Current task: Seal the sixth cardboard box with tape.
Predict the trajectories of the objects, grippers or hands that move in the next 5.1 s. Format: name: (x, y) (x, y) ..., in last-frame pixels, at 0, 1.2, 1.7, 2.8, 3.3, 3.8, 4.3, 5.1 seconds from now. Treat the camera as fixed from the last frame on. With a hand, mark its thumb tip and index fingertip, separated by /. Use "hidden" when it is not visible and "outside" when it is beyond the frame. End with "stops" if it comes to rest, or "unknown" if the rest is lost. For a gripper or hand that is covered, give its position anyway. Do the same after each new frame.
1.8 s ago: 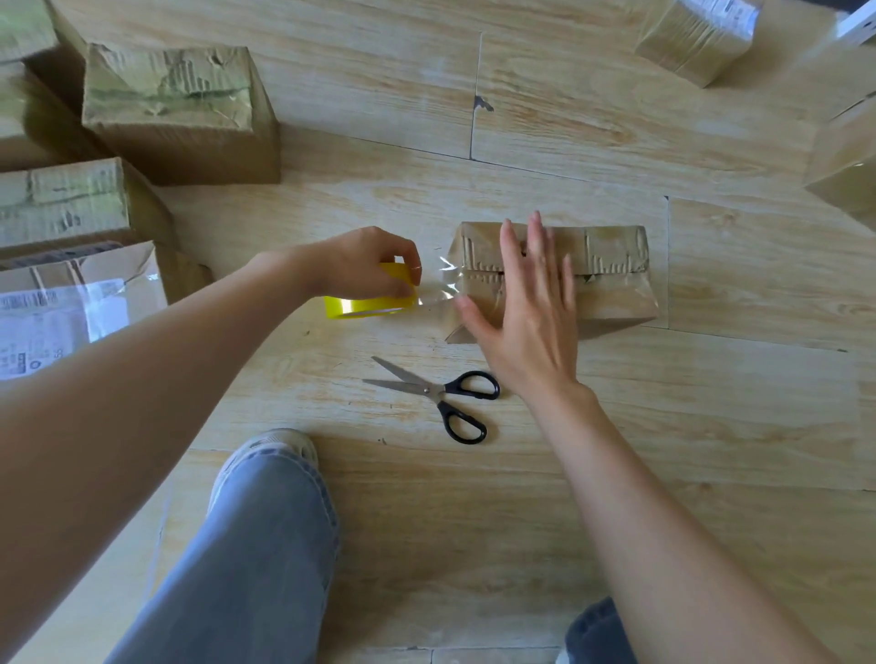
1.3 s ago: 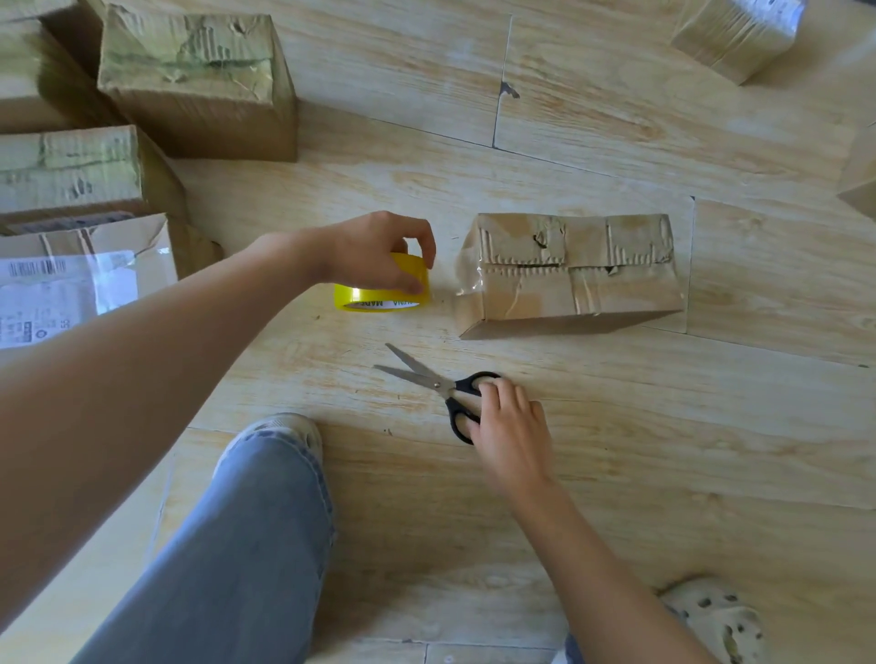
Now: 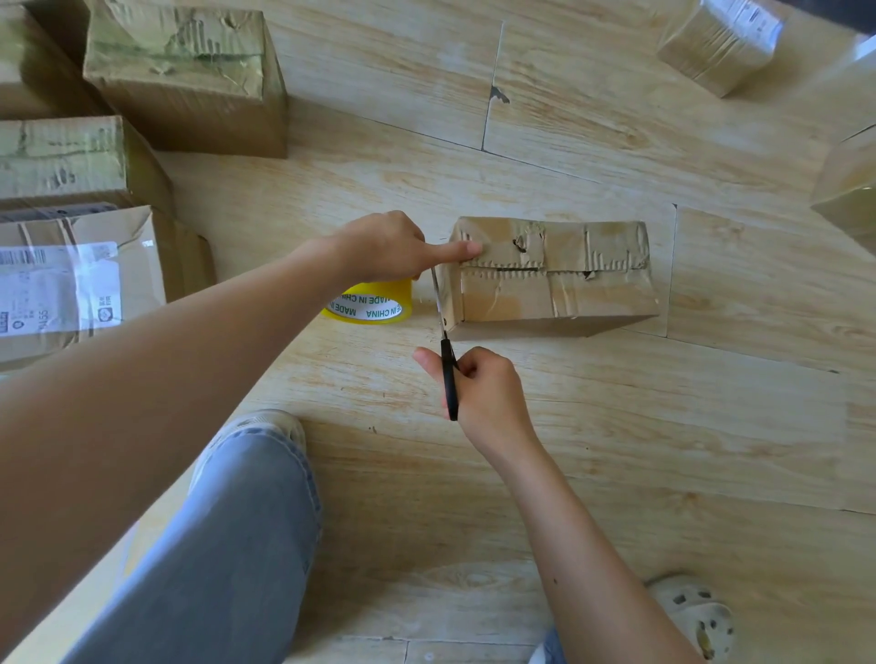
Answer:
brown cardboard box: (550, 275) (550, 275) (550, 275) (588, 252) (572, 266) (578, 253) stops
yellow roll of clear tape: (368, 297) (313, 286) (350, 285) (401, 279) (416, 282) (348, 232) (395, 239) (395, 210)
black-handled scissors: (446, 348) (431, 406) (413, 388) stops
left hand: (482, 248)/(405, 277) (400, 225)/(357, 276) (403, 211)/(389, 261) (487, 218)/(427, 237) (505, 236)/(437, 236) (376, 180)/(378, 190) (442, 199)/(450, 192) (443, 200)/(379, 213)
right hand: (412, 347)/(452, 389) (418, 419)/(459, 409) (430, 405)/(441, 383) (487, 256)/(519, 211) (587, 265)/(629, 223) (558, 228)/(585, 208) (454, 193)/(453, 191) (582, 181)/(586, 172)

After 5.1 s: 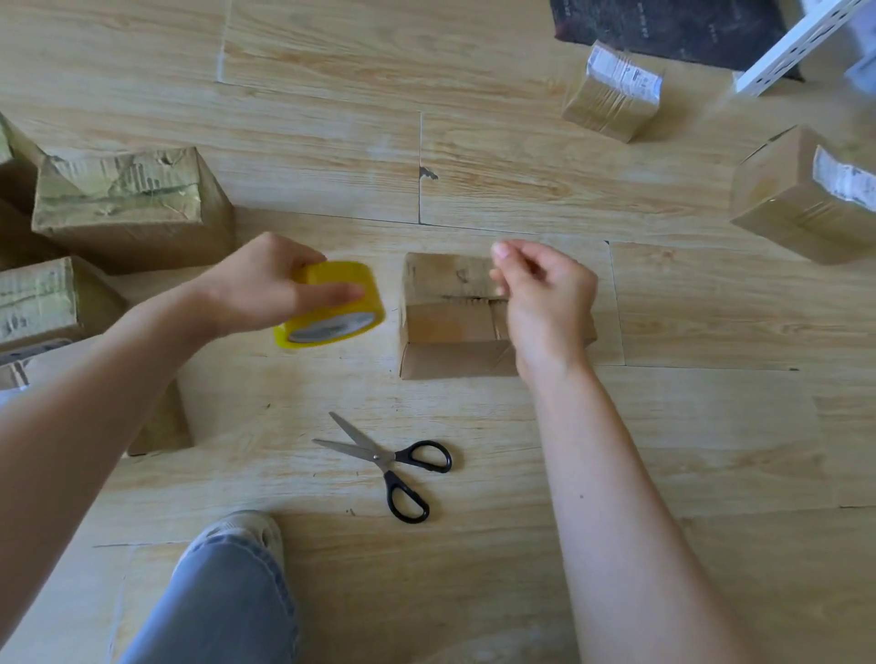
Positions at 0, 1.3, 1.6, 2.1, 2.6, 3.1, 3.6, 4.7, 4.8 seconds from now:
yellow roll of clear tape: (328, 305) (299, 295) (304, 302) (315, 319) (318, 330) (321, 334) (319, 328) (316, 336) (310, 335)
black-handled scissors: (385, 460) (385, 460) (385, 460) (385, 460) (385, 460) (387, 460) (394, 452) (402, 381) (407, 379)
left hand: (370, 290)/(315, 309) (377, 265)/(304, 282) (383, 275)/(307, 292) (383, 291)/(329, 306) (385, 296)/(338, 307) (366, 300)/(366, 304) (360, 287)/(361, 291) (369, 319)/(355, 312) (357, 320)/(342, 312)
right hand: (495, 252)/(494, 245) (561, 256)/(553, 257) (558, 261)/(560, 260) (385, 287)/(410, 226) (478, 302)/(525, 250) (400, 461)/(417, 448) (408, 471)/(428, 452) (375, 389)/(395, 431) (378, 386)/(400, 430)

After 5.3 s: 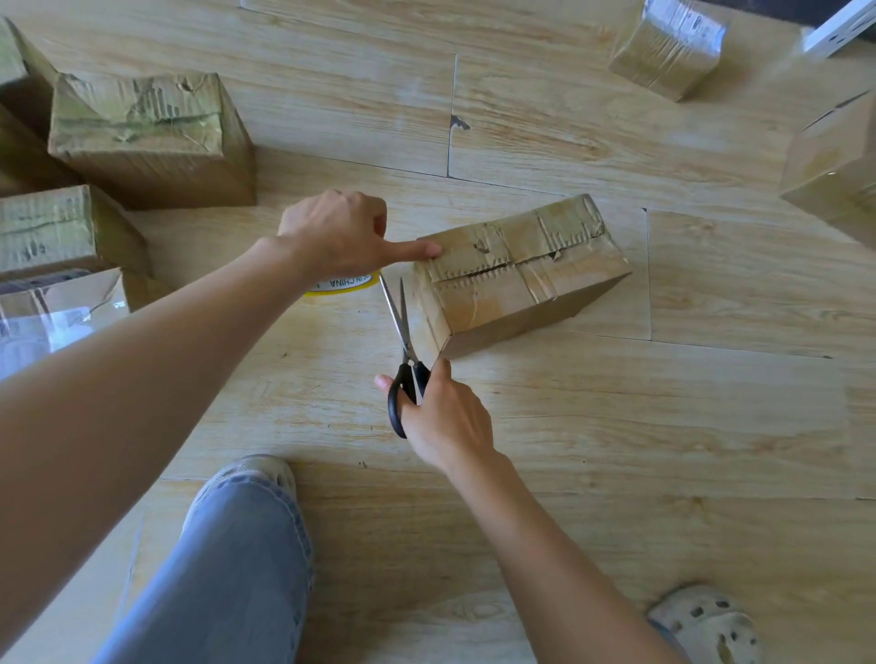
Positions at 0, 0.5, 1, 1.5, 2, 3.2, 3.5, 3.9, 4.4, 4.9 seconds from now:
yellow roll of clear tape: (339, 277) (321, 289) (320, 285) (311, 268) (335, 270) (331, 279) (333, 280) (335, 281) (338, 288) (346, 280)
black-handled scissors: (409, 360) (383, 398) stops
left hand: (444, 245)/(378, 237) (380, 208)/(355, 242) (355, 203)/(345, 231) (320, 223)/(344, 218) (366, 260)/(354, 238) (392, 252)/(336, 271) (395, 254)/(334, 274) (398, 260)/(338, 273) (403, 265)/(344, 277) (360, 268)/(330, 278)
right hand: (379, 373)/(425, 380) (404, 426)/(414, 418) (410, 254)/(427, 202) (401, 224)/(425, 207) (389, 232)/(383, 241) (510, 225)/(510, 258) (506, 239)/(512, 242) (513, 236)/(565, 195) (456, 292)/(518, 230) (421, 331)/(437, 193)

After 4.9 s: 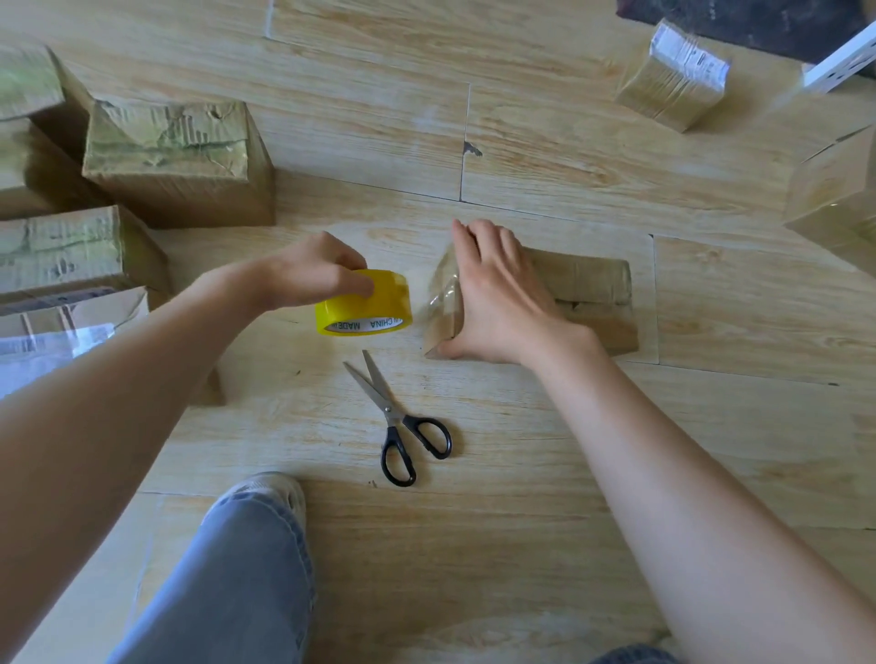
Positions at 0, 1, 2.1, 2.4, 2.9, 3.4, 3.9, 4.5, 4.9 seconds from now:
brown cardboard box: (537, 301) (535, 301) (562, 294) (563, 293) (571, 299) (542, 290) (552, 304) (542, 316) (515, 304)
yellow roll of clear tape: (364, 303) (359, 266) (400, 283) (414, 285) (436, 287) (394, 249) (376, 241) (390, 254) (375, 238)
left hand: (378, 291)/(348, 300) (421, 249)/(369, 243) (473, 253)/(461, 249) (492, 251)/(476, 246) (450, 258)/(407, 275) (410, 218)/(371, 231) (418, 216)/(357, 219) (434, 233)/(387, 243) (427, 217)/(428, 212)
right hand: (435, 354)/(454, 220) (503, 339)/(570, 212) (536, 334)/(610, 216) (494, 319)/(580, 210) (482, 347)/(532, 213) (519, 337)/(597, 220) (553, 348)/(628, 235) (576, 403)/(637, 292) (545, 389)/(602, 289)

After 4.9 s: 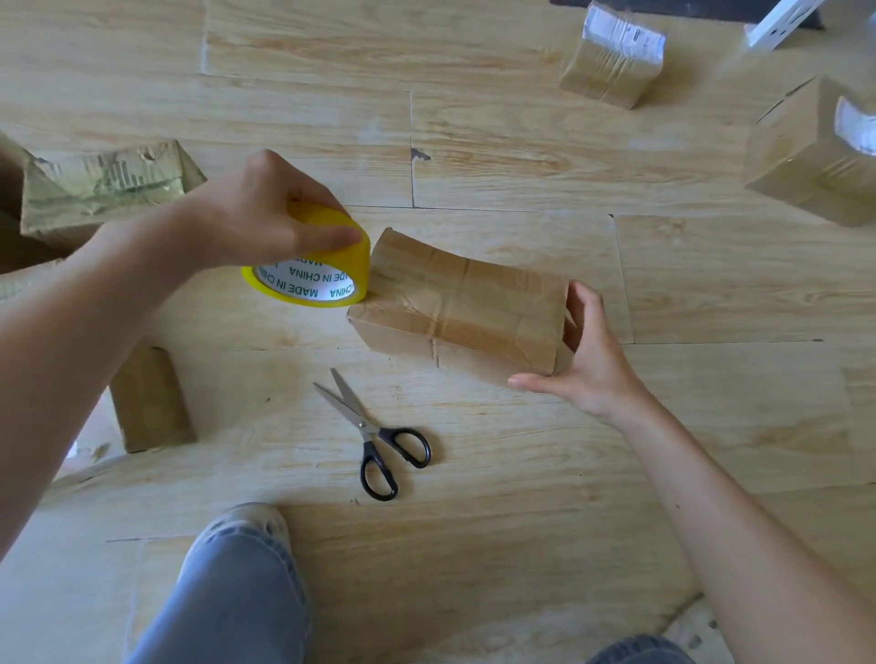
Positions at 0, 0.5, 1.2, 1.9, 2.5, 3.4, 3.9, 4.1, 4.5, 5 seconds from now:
brown cardboard box: (463, 304) (467, 311) (472, 311) (472, 307) (444, 304) (427, 282) (452, 287) (456, 288) (471, 293) (494, 298)
yellow roll of clear tape: (308, 257) (287, 264) (303, 289) (312, 314) (284, 259) (245, 198) (270, 232) (287, 238) (322, 258) (351, 273)
left hand: (357, 229)/(359, 224) (355, 247)/(343, 239) (366, 276)/(357, 269) (365, 288)/(345, 292) (327, 241)/(269, 251) (311, 168)/(282, 175) (346, 210)/(325, 209) (361, 214)/(342, 216) (387, 230)/(366, 242) (414, 252)/(391, 257)
right hand: (507, 385)/(556, 277) (509, 392)/(558, 286) (515, 388)/(569, 282) (367, 359)/(390, 225) (412, 347)/(436, 207) (419, 323)/(480, 175) (465, 343)/(515, 197) (473, 351)/(522, 201) (497, 359)/(546, 212) (515, 378)/(568, 216)

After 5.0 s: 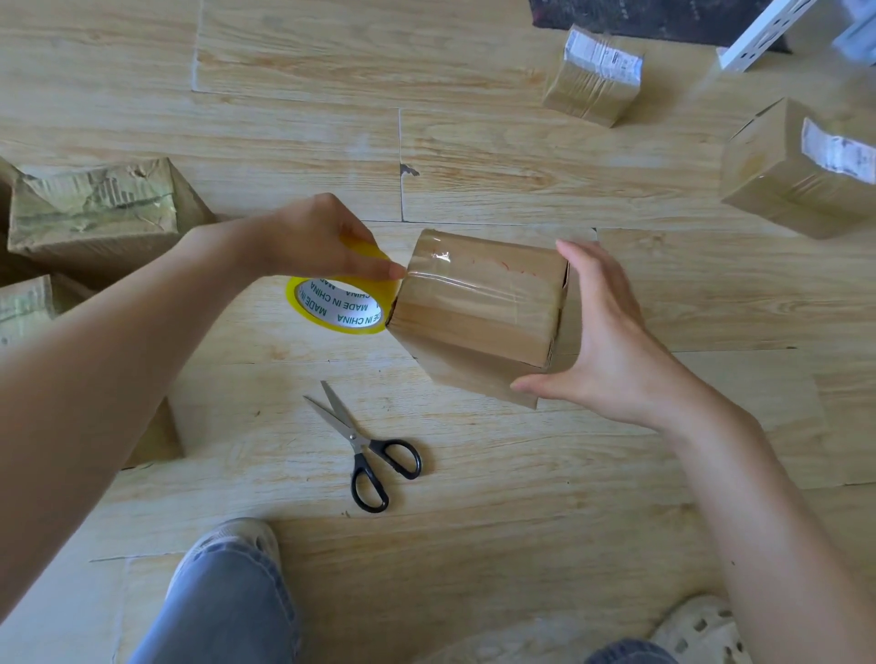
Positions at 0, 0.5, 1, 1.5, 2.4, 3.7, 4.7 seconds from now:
brown cardboard box: (482, 312) (476, 305) (431, 287) (465, 300) (451, 302) (475, 315) (476, 309)
yellow roll of clear tape: (342, 289) (355, 289) (287, 223) (345, 241) (331, 271) (385, 275) (368, 280)
black-handled scissors: (360, 444) (360, 444) (360, 444) (360, 444) (360, 444) (481, 365) (472, 340)
left hand: (403, 268)/(381, 272) (388, 258)/(358, 273) (364, 206)/(298, 210) (395, 223)/(326, 230) (414, 253)/(406, 238) (459, 253)/(453, 244) (429, 250)/(430, 246)
right hand: (503, 390)/(551, 234) (418, 349)/(457, 205) (431, 336)/(491, 219) (492, 355)/(544, 238) (492, 383)/(551, 343) (462, 359)/(454, 414) (446, 329)/(447, 387)

